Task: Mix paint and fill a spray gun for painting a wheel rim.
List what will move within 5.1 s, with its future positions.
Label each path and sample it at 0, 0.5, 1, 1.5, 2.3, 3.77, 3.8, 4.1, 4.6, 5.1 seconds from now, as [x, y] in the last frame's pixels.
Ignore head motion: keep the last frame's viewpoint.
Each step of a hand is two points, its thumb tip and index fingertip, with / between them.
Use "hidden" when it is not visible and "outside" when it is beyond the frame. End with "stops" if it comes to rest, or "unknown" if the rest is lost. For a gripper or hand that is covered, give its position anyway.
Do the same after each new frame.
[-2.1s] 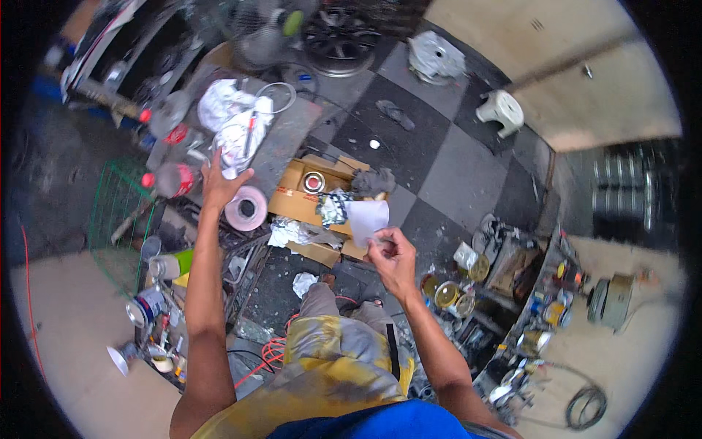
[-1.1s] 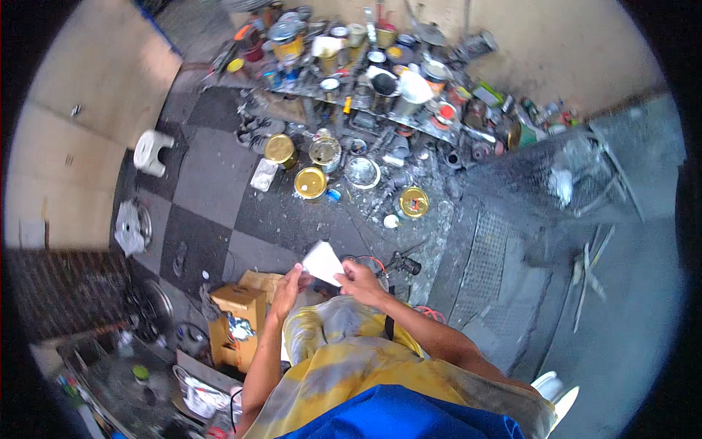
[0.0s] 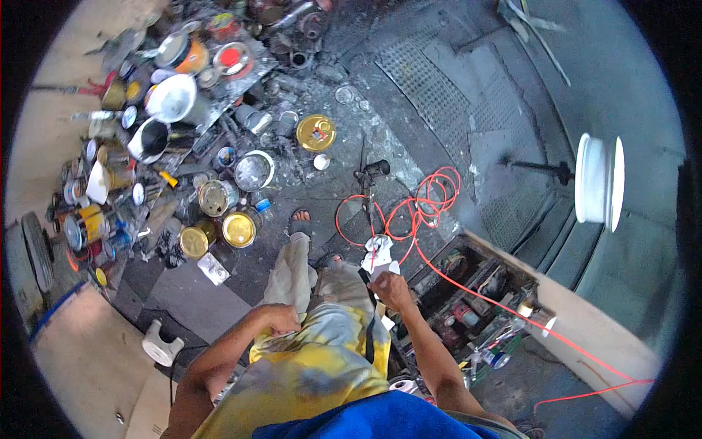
white paper cone paint strainer: [386, 271] [396, 203] [380, 187] [400, 183] [391, 197] [327, 150] [326, 150] [293, 146] [293, 139] [290, 140]
metal spray gun with cup: [371, 175] [371, 175] [372, 173] [384, 173] [352, 190] [322, 181] [322, 179] [297, 176] [291, 178] [288, 179]
red air hose: [426, 204] [426, 204] [426, 204] [431, 202] [399, 231] [395, 220] [395, 221] [402, 211] [392, 204] [390, 205]
left hand: [298, 331]/[286, 336] [349, 214]/[344, 211] [352, 196]/[347, 192] [370, 200]/[367, 200] [364, 202]/[357, 202] [329, 188]/[331, 190] [326, 186]/[327, 188] [302, 180]/[301, 186] [300, 178]/[300, 179] [298, 178]/[299, 179]
right hand: [369, 285]/[379, 284] [376, 214]/[383, 210] [365, 197]/[374, 193] [387, 200]/[395, 195] [394, 217]/[394, 218] [359, 183]/[364, 169] [366, 174]/[371, 163] [334, 158]/[340, 154] [327, 160]/[330, 158] [326, 163]/[327, 159]

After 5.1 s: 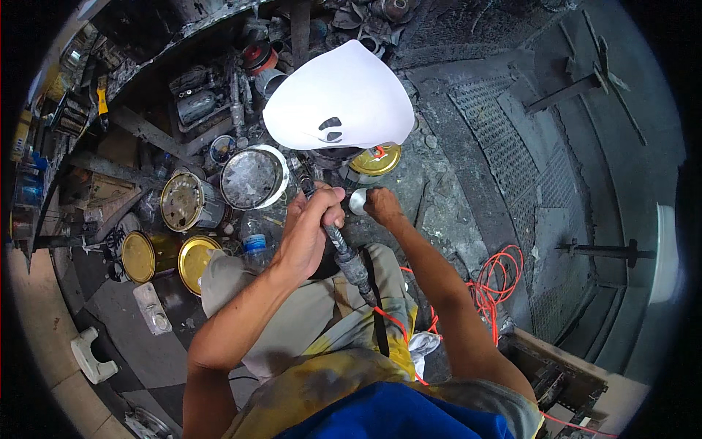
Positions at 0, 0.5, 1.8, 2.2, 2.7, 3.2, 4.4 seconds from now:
white paper cone paint strainer: [340, 102] [346, 103] [346, 105] [348, 107] [351, 109] [357, 128] [355, 134]
metal spray gun with cup: [310, 189] [313, 186] [313, 187] [314, 188] [316, 188] [325, 196] [327, 199]
red air hose: [491, 285] [496, 288] [495, 283] [494, 282] [494, 281] [502, 285] [494, 261]
left hand: [332, 191]/[332, 196] [339, 193]/[337, 197] [344, 193]/[329, 199] [341, 194]/[335, 199] [342, 197]/[337, 200] [349, 205]/[345, 212] [352, 207]/[343, 207]
right hand: [365, 207]/[367, 202] [374, 194]/[378, 193] [369, 195]/[372, 194] [364, 201]/[367, 197] [369, 197]/[373, 196] [381, 202]/[384, 201] [371, 194]/[370, 194]

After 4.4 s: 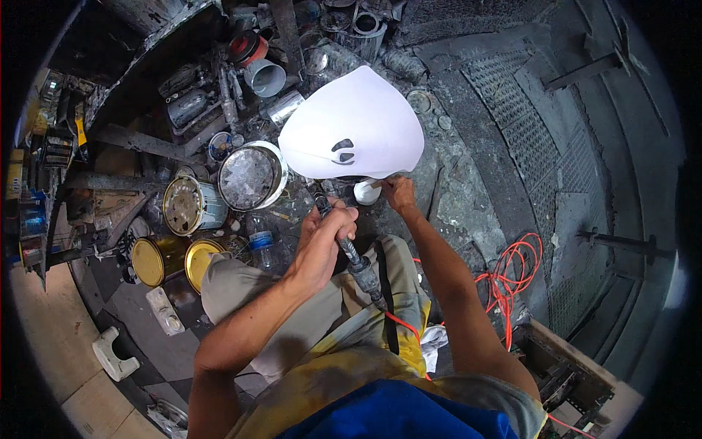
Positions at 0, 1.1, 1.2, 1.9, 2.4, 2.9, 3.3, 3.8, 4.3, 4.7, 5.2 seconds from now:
small plastic cup of white paint: [366, 192] [366, 192] [366, 192] [366, 192] [366, 192] [366, 192] [366, 192] [366, 192] [366, 192] [377, 190] [405, 191]
flat stirring stick: [376, 184] hidden hidden hidden hidden hidden hidden hidden [383, 186] [383, 197] [413, 192]
right hand: [382, 183]/[381, 182] [375, 181]/[377, 179] [371, 188]/[374, 186] [381, 190]/[385, 191] [392, 185]/[394, 182] [385, 198]/[386, 195] [390, 192]/[392, 189] [387, 195]/[388, 192] [390, 191]/[392, 191] [387, 198]/[388, 206] [418, 192]/[421, 197]

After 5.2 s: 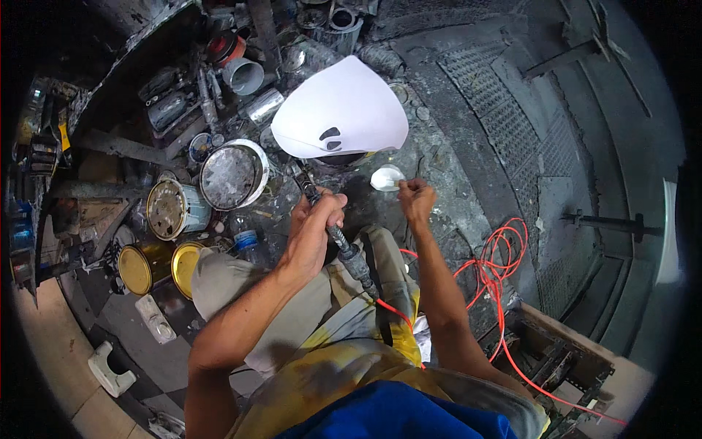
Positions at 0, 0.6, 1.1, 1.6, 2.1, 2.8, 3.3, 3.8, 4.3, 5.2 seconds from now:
white paper cone paint strainer: [340, 112] [405, 136] [410, 140] [414, 149] [415, 150] [318, 113] [293, 112] [323, 122] [370, 129] [342, 177]
metal spray gun with cup: [310, 191] [368, 192] [372, 192] [373, 194] [373, 198] [309, 196] [293, 190] [302, 194] [329, 198] [309, 176]
small plastic cup of white paint: [387, 179] [523, 130] [498, 111] [501, 116] [497, 128] [413, 188] [339, 183] [340, 187] [340, 187] hidden
flat stirring stick: [396, 182] [524, 132] [502, 111] [505, 118] [509, 131] [424, 191] [349, 182] hidden hidden hidden
red air hose: [496, 261] [505, 283] [495, 286] [495, 286] [495, 284] [505, 276] [496, 268] [502, 269] [511, 273] [506, 278]
left hand: [339, 198]/[333, 202] [384, 211]/[378, 215] [392, 213]/[382, 216] [391, 211]/[384, 216] [393, 213]/[382, 215] [322, 201]/[320, 204] [308, 197]/[307, 201] [326, 202]/[324, 207] [348, 216]/[346, 220] [323, 203]/[321, 208]
right hand: [401, 182]/[404, 187] [544, 134]/[544, 147] [525, 113]/[535, 128] [525, 126]/[534, 138] [532, 131]/[536, 149] [433, 188]/[435, 193] [350, 179]/[358, 180] [391, 166]/[402, 142] [419, 185]/[418, 166] [356, 199]/[355, 188]

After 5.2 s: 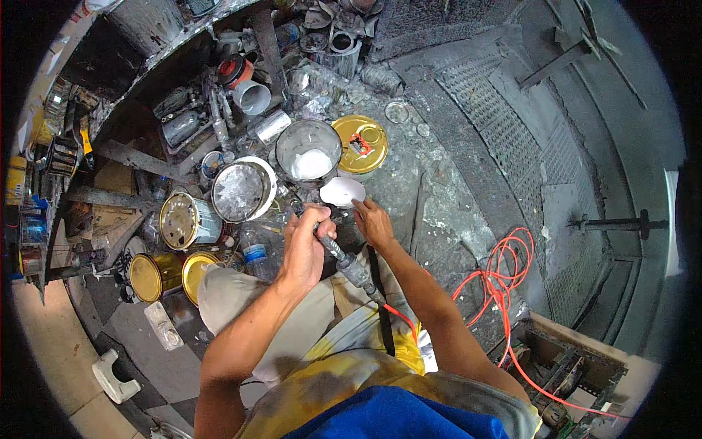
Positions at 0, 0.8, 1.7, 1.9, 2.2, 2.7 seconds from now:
metal spray gun with cup: [309, 187] [510, 227] [606, 275] [612, 263] [638, 131] [611, 28]
red air hose: [500, 274] [535, 307] [533, 368] [543, 361] [501, 330] [493, 297]
left hand: [322, 210]/[321, 216] [497, 262]/[488, 278] [522, 307]/[529, 295] [522, 299]/[533, 282] [484, 279]/[489, 266] [408, 238]/[409, 236]
right hand: [357, 214]/[356, 203] [475, 257]/[490, 234] [585, 279]/[593, 267] [598, 262]/[603, 250] [628, 124]/[620, 124] [599, 14]/[595, 21]

